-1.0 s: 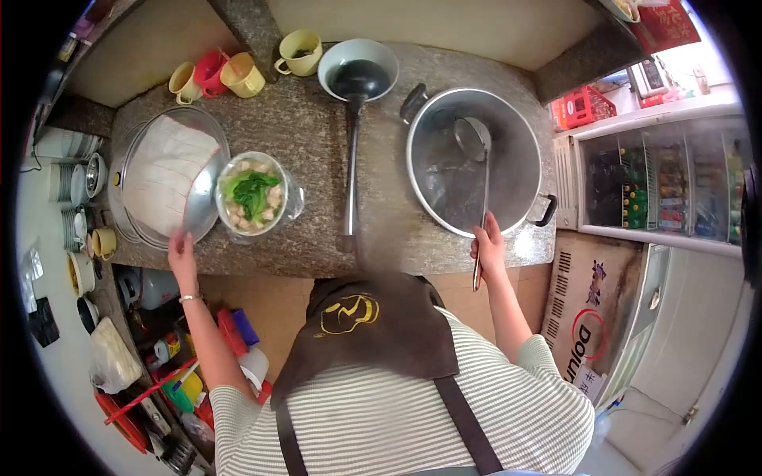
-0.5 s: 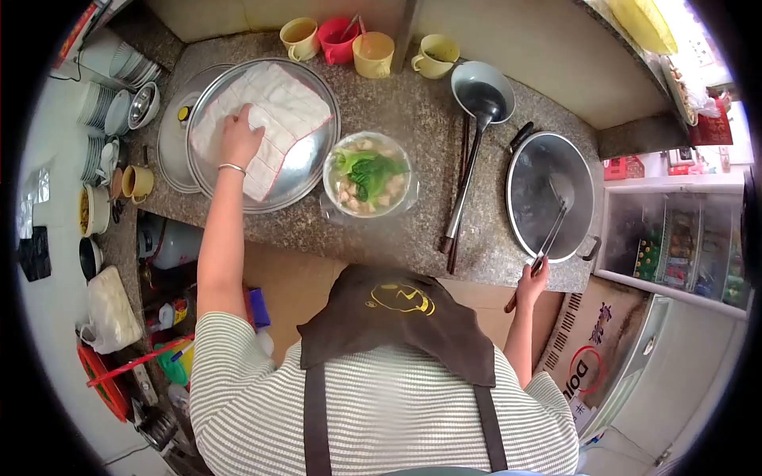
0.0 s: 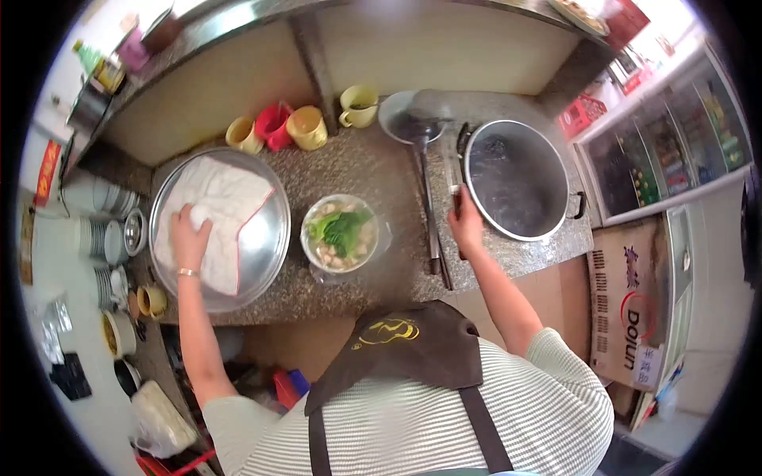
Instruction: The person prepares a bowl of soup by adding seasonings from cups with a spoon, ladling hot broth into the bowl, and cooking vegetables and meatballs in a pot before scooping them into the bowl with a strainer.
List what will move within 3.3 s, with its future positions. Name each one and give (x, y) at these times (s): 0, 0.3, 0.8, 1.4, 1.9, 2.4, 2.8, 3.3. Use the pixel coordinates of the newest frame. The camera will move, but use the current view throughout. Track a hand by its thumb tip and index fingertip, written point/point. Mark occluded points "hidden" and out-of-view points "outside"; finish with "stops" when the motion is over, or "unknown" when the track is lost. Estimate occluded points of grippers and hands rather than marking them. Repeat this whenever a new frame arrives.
large steel pot lid: (221, 230) (299, 202) (527, 185) (524, 186) (517, 179) stops
white cloth with red trim: (214, 218) (292, 187) (537, 173) (536, 174) (527, 169) stops
wire strainer with wooden handle: (445, 164) (432, 176) stops
left hand: (206, 222)/(191, 205) (277, 190)/(263, 162) (550, 173)/(549, 153) (544, 175)/(546, 155) (345, 236)/(341, 231) (307, 267)/(312, 268) (293, 258)/(297, 257) (288, 283)/(289, 279)
right hand: (455, 211)/(466, 186) (455, 226)/(461, 206) (545, 318)/(544, 316) (494, 347)/(492, 346) (485, 237)/(472, 243) (388, 239)/(389, 241) (371, 213)/(373, 216) (373, 237)/(375, 237)

